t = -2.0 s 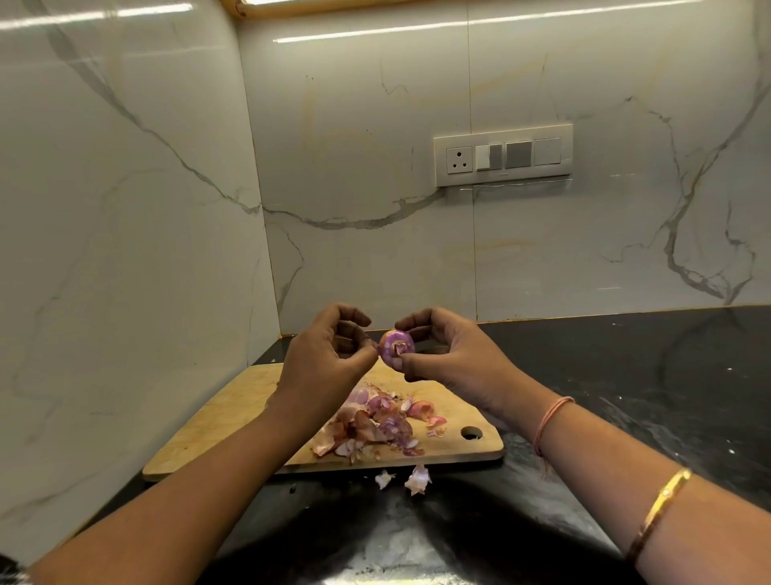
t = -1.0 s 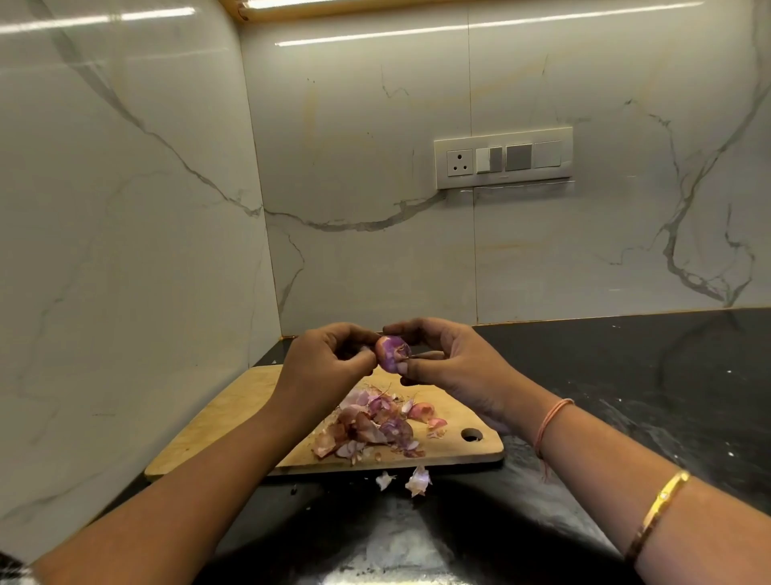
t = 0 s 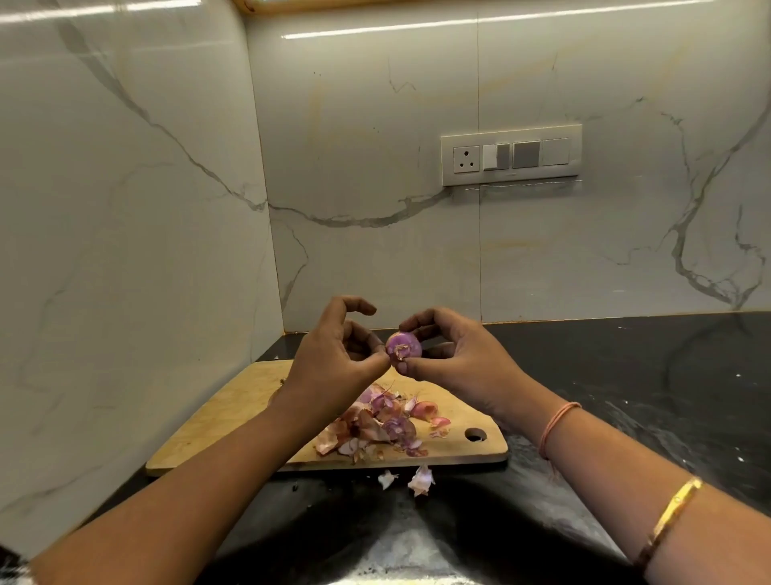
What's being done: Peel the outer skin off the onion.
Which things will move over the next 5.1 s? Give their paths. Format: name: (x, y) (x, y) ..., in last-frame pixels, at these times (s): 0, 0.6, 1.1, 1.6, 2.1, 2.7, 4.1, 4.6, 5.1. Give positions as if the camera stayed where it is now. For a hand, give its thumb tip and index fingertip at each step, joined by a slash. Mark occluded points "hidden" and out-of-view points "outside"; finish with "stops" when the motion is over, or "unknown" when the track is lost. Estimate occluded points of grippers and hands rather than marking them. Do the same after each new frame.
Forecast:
small purple onion: (404, 349) (408, 341) (404, 351) (404, 351) (405, 351) (405, 346) (412, 351) (412, 352) (415, 338)
left hand: (386, 351)/(376, 306) (378, 335)/(385, 335) (385, 349)/(390, 343) (398, 352)/(402, 337) (394, 351)/(400, 333) (396, 347)/(393, 320) (403, 366)/(404, 339) (398, 361)/(401, 349) (382, 358)/(390, 353)
right hand: (389, 366)/(395, 331) (406, 352)/(395, 324) (396, 371)/(384, 336) (397, 376)/(388, 338) (398, 376)/(393, 337) (396, 368)/(390, 331) (421, 345)/(394, 348) (421, 342)/(396, 350) (412, 332)/(402, 331)

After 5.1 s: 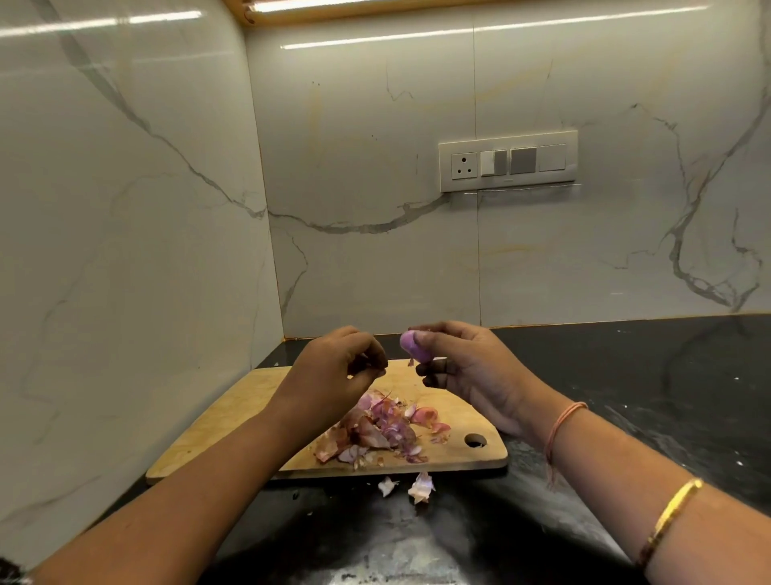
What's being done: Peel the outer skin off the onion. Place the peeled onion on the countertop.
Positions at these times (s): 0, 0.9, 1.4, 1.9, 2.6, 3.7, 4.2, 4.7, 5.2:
small purple onion: (414, 345) (417, 354) (436, 357) (517, 375) (525, 394) stops
small onion with papery brown skin: hidden hidden hidden hidden (320, 378) (338, 369) (373, 338) (395, 330) (396, 332)
left hand: (381, 366)/(389, 360) (382, 355)/(383, 357) (361, 349)/(372, 336) (359, 348)/(358, 333) (339, 333)/(331, 316) (361, 381)/(349, 331) (381, 345)/(374, 310) (389, 335)/(387, 311) (378, 331)/(378, 313)
right hand: (411, 339)/(401, 338) (414, 341)/(404, 349) (422, 365)/(433, 343) (508, 377)/(521, 372) (486, 348)/(490, 356) (395, 335)/(387, 342) (385, 359)/(373, 323) (388, 334)/(392, 322) (396, 324)/(386, 313)

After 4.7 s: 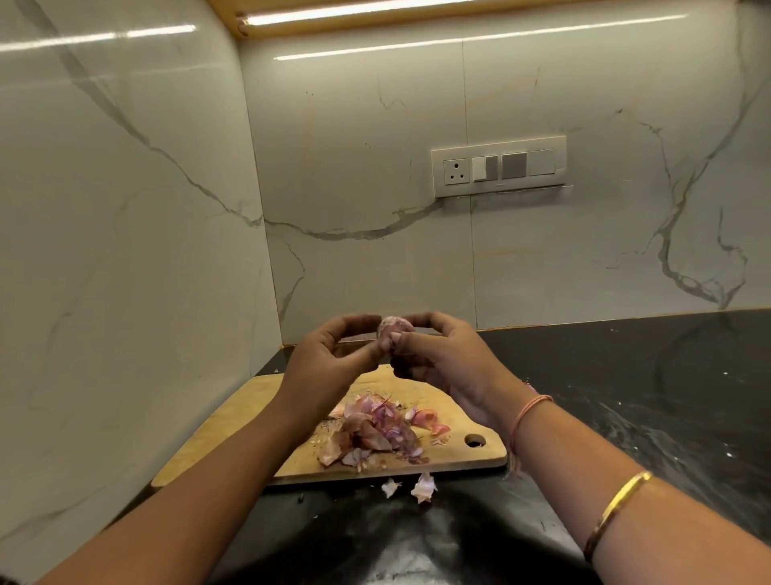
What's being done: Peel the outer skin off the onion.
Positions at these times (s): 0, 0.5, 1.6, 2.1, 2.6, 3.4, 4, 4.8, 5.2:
small onion with papery brown skin: (394, 334) (395, 336) (384, 342) (394, 342) (395, 344) stops
left hand: (389, 340)/(386, 315) (377, 335)/(377, 318) (362, 343)/(368, 335) (376, 338)/(373, 337) (379, 337)/(382, 339) (391, 363)/(396, 327) (389, 366)/(392, 341) (386, 347)/(382, 336) (376, 347)/(381, 343)
right hand: (388, 339)/(390, 326) (395, 328)/(385, 318) (374, 362)/(381, 333) (381, 361)/(385, 329) (380, 365)/(387, 330) (395, 343)/(388, 337) (397, 346)/(389, 342) (386, 361)/(388, 332) (386, 360)/(391, 335)

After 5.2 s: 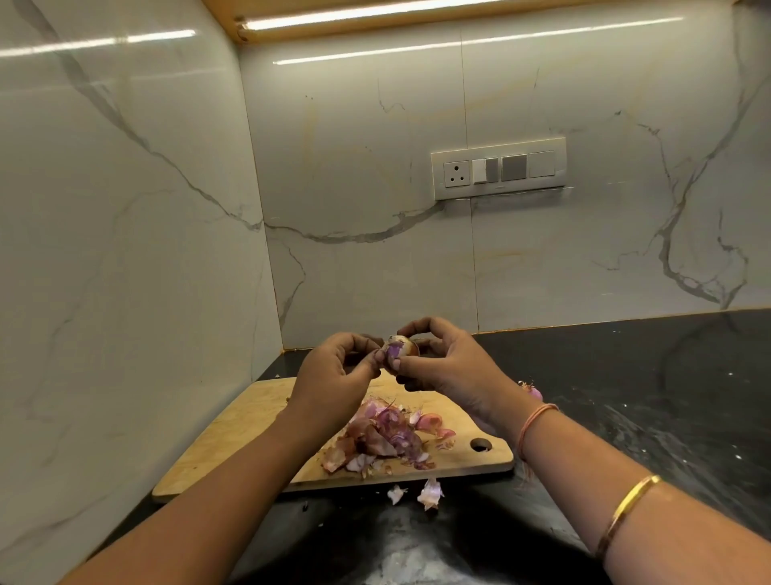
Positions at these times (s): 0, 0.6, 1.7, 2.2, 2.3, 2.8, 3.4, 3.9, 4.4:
small onion with papery brown skin: (399, 352) (399, 362) (402, 367) (393, 371) (393, 370) (393, 370) (402, 367) (397, 368) (402, 363)
left hand: (380, 351)/(385, 346) (385, 360)/(382, 359) (387, 366)/(393, 359) (380, 368)/(380, 371) (380, 366)/(381, 366) (358, 362)/(364, 355) (387, 367)/(376, 348) (375, 360)/(393, 348) (375, 348)/(382, 349)
right hand: (389, 364)/(394, 338) (390, 375)/(386, 352) (390, 379)/(387, 353) (382, 384)/(377, 353) (384, 384)/(380, 354) (388, 381)/(383, 358) (391, 390)/(396, 352) (386, 380)/(391, 357) (392, 371)/(392, 352)

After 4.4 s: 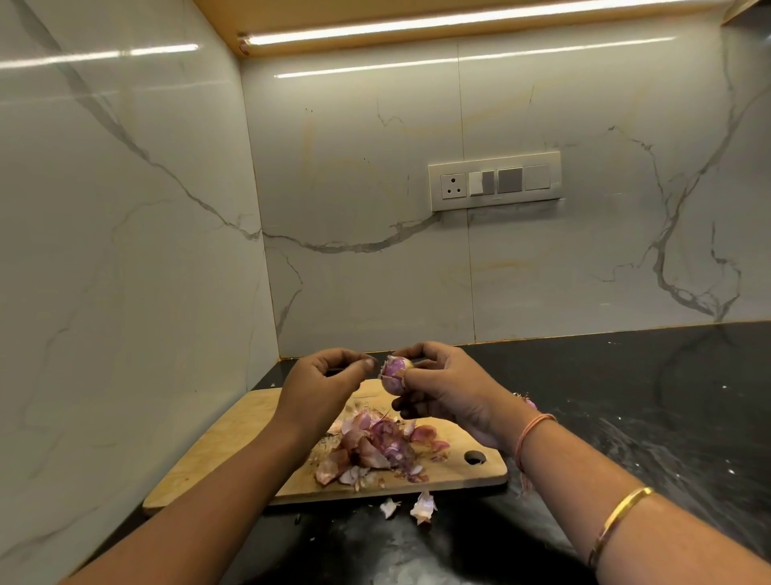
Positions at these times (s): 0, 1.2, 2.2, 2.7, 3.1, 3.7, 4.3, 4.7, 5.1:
left hand: (370, 359)/(377, 360) (355, 366)/(369, 364) (365, 365)/(365, 347) (386, 369)/(384, 361) (380, 368)/(384, 362) (379, 365)/(383, 357) (376, 369)/(379, 370) (368, 366)/(373, 367) (355, 363)/(358, 363)

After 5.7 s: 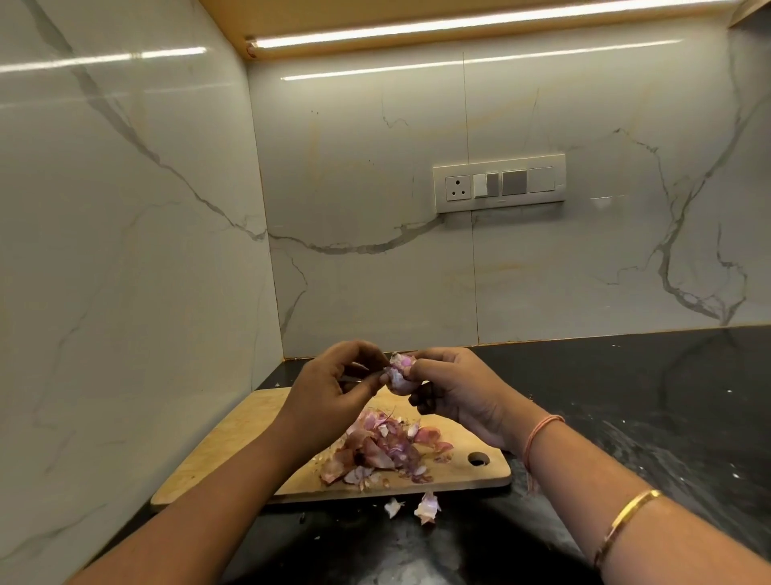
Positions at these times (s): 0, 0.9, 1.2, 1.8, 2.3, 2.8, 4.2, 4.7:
small onion with papery brown skin: (402, 373) (418, 356) (406, 362) (400, 364) (400, 368) (408, 368) (397, 370) (394, 371)
left hand: (387, 374)/(394, 362) (373, 387)/(383, 385) (391, 379)/(391, 356) (388, 374)/(388, 366) (388, 372)/(388, 361) (382, 372)/(386, 364) (385, 370)/(389, 362) (377, 370)/(381, 368)
right hand: (397, 373)/(385, 375) (416, 350)/(407, 352) (407, 363)/(399, 359) (397, 365)/(396, 361) (401, 360)/(398, 360) (409, 359)/(399, 362) (387, 387)/(389, 356) (385, 392)/(387, 362)

